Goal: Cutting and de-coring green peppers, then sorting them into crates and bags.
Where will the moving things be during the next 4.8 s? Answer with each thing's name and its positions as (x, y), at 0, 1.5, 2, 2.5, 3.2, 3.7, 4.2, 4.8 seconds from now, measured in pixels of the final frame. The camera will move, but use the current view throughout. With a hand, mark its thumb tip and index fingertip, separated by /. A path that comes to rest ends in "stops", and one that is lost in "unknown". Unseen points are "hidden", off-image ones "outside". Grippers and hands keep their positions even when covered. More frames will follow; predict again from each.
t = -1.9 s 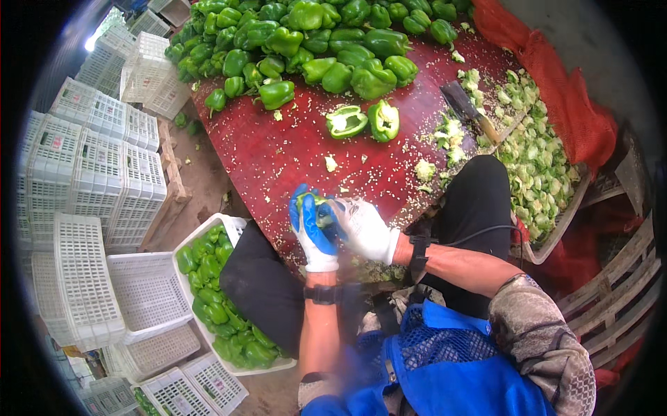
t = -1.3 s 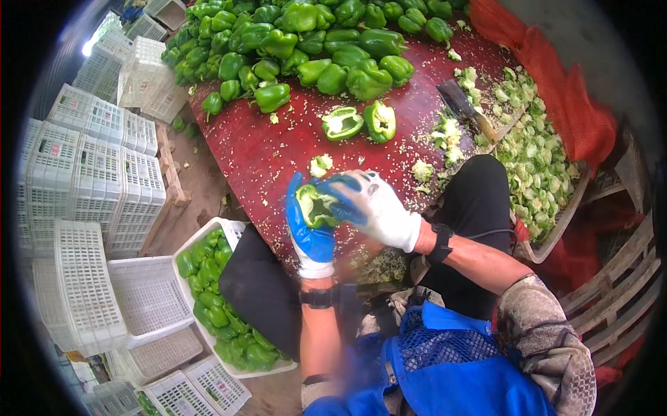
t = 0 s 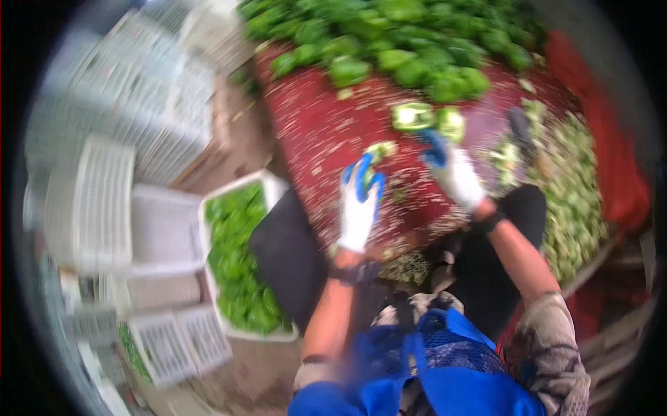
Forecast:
long green pepper half: (413, 115) (395, 138) (393, 164) (392, 180) (385, 176) (394, 178) (379, 178) (380, 162)
small white pepper core: hidden hidden (389, 176) (409, 172) (433, 168) (433, 168) (433, 168) hidden
left hand: (376, 180)/(367, 158) (352, 169)/(359, 161) (378, 162)/(391, 147) (375, 169)/(390, 159) (359, 168)/(388, 159) (382, 169)/(398, 154) (358, 167)/(369, 152) (400, 172)/(372, 141)
right hand: (428, 159)/(429, 135) (408, 150)/(404, 131) (393, 192)/(390, 169) (397, 210)/(386, 181) (401, 207)/(392, 188) (396, 191)/(403, 184) (449, 157)/(450, 130) (435, 165)/(443, 139)

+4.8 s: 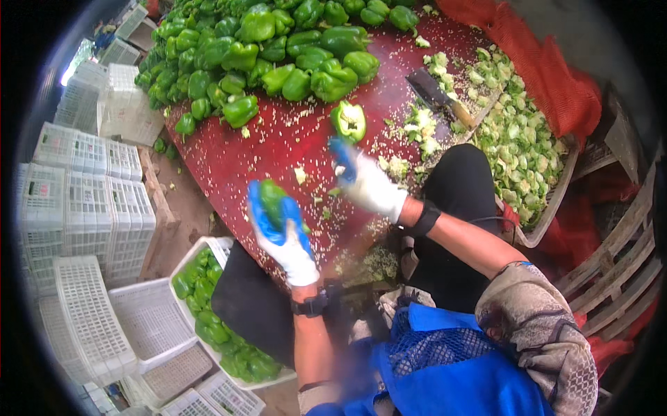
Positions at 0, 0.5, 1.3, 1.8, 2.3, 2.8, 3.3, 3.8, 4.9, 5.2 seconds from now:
long green pepper half: (273, 203) (211, 281) (219, 303) hidden hidden hidden hidden hidden hidden hidden
wide green pepper half: (349, 122) (349, 122) (349, 122) (349, 122) (317, 156) (291, 197) (289, 209) (291, 212) (280, 212) (289, 204)
pale pepper core with seeds: (353, 114) (353, 114) hidden hidden (318, 147) (302, 186) (306, 219) (305, 227) (346, 129) (339, 123)
left hand: (295, 204)/(258, 187) (182, 296)/(191, 261) (243, 292)/(215, 292) (218, 301)/(198, 300) (264, 209)/(277, 194) (270, 202)/(282, 178) (292, 199)/(282, 179) (288, 204)/(285, 191) (257, 212)/(266, 196) (287, 202)/(270, 187)
right hand: (333, 175)/(332, 145) (333, 175)/(319, 148) (342, 164)/(328, 146) (368, 100)/(369, 75) (323, 161)/(313, 131) (302, 206)/(301, 198) (315, 229)/(304, 209) (316, 230)/(297, 212) (323, 175)/(315, 148) (309, 206)/(301, 189)

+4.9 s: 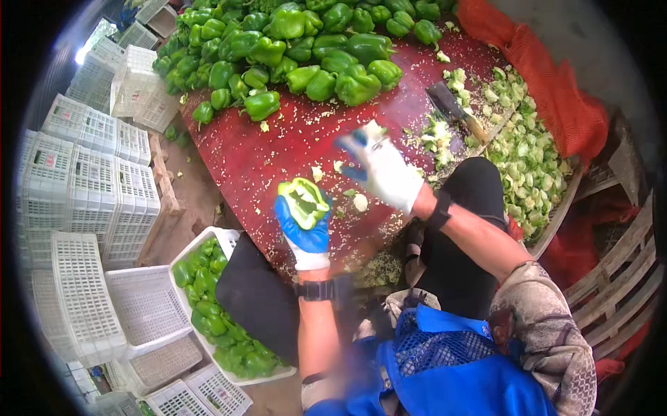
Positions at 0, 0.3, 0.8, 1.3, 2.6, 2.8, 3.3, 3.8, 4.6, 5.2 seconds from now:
wide green pepper half: (303, 202) (316, 194) (309, 200) (357, 177) (209, 362) (210, 379) (194, 348) (178, 345) (179, 297) hidden
left hand: (279, 200)/(290, 185) (313, 192)/(296, 177) (286, 194)/(301, 177) (350, 191)/(330, 165) (207, 353)/(202, 347) (205, 380)/(205, 372) (199, 338)/(192, 344) (180, 350)/(176, 331) (187, 291)/(171, 291) (188, 291)/(181, 288)
right hand: (350, 171)/(346, 144) (333, 199)/(327, 182) (339, 210)/(325, 198) (369, 158)/(363, 132) (351, 170)/(336, 161) (349, 171)/(334, 162) (352, 170)/(335, 163) (285, 197)/(259, 187) (310, 209)/(289, 200) (316, 203)/(297, 194)

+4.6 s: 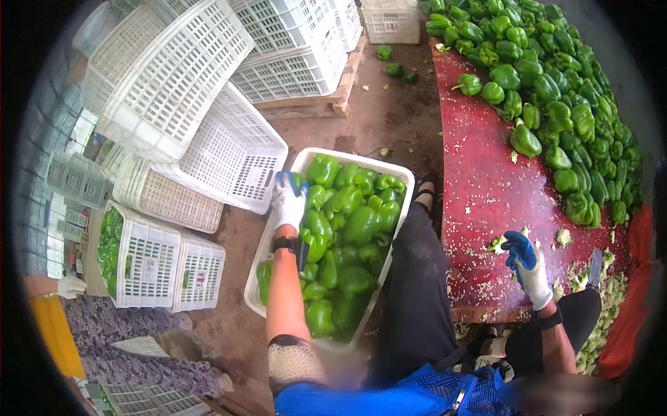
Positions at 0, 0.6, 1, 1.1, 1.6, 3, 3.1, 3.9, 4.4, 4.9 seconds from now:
white crate of green pepper halves: (333, 244) (333, 244) (333, 244) (333, 244) (333, 244) (274, 231) (271, 233) (266, 236) stops
left hand: (302, 186)/(284, 169) (308, 189)/(296, 176) (358, 259)/(353, 227) (358, 258)/(354, 226) (393, 283)/(387, 252) (242, 317)/(242, 302) (237, 314)/(238, 301) (236, 299)/(229, 296) (249, 265)/(228, 259) (299, 242)/(277, 225)
right hand: (515, 258)/(509, 236) (514, 256)/(509, 235) (511, 257)/(504, 238) (508, 256)/(501, 239) (515, 260)/(509, 238) (355, 248)/(354, 244) (354, 250)/(350, 245) (466, 227)/(456, 214) (437, 226)/(428, 212) (388, 229)/(376, 212)

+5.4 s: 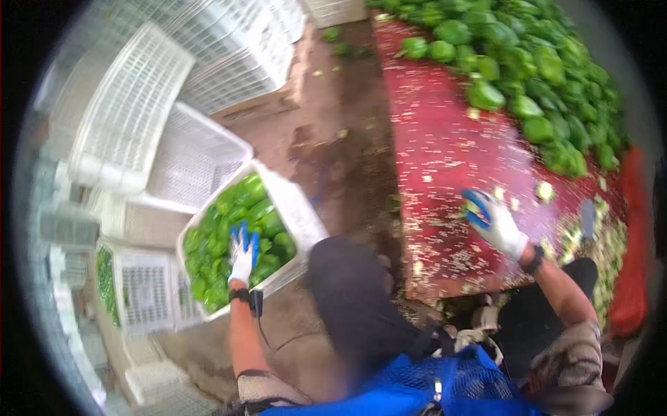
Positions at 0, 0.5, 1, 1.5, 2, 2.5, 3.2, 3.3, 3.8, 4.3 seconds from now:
left hand: (253, 240)/(235, 224) (245, 224)/(227, 213) (252, 232)/(232, 218) (264, 225)/(245, 212) (274, 221)/(251, 206) (280, 219)/(260, 207) (246, 235)/(224, 227) (245, 238)/(224, 231) (211, 252)/(196, 244) (222, 253)/(208, 247)
right hand: (468, 218)/(465, 194) (474, 250)/(468, 225) (476, 249)/(470, 228) (330, 219)/(324, 194) (271, 200)/(270, 185) (257, 208)/(251, 192) (248, 224)/(240, 210) (240, 230)/(232, 217) (238, 237)/(226, 226) (237, 254)/(223, 238)

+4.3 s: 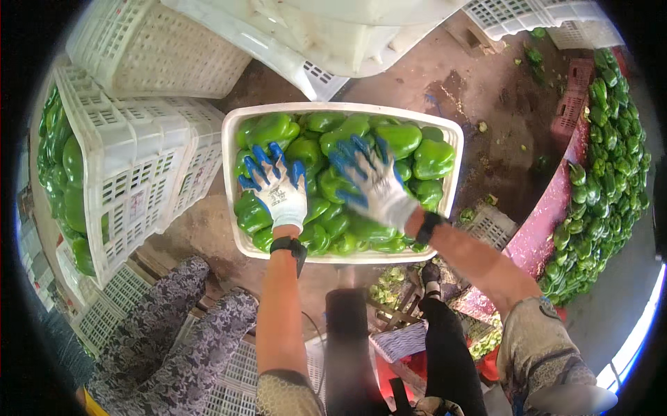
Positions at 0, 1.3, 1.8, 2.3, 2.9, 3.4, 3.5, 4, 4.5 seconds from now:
white crate of green pepper halves: (342, 181) (341, 178) (330, 180) (340, 181) (351, 217) (355, 317) (356, 351) (263, 389) (163, 358)
left hand: (299, 165)/(277, 143) (251, 170)/(228, 166) (232, 171)/(236, 176) (242, 168)/(247, 177) (234, 209)/(248, 214) (212, 348)/(214, 353) (204, 379)/(205, 384) outside outside/(194, 410)
right hand: (345, 199)/(334, 163) (467, 179)/(469, 168) (435, 184)/(445, 172) (448, 183)/(445, 177) (472, 223)/(463, 215) (532, 284)/(524, 274) (546, 301)/(536, 287) (550, 357)/(541, 309) unknown

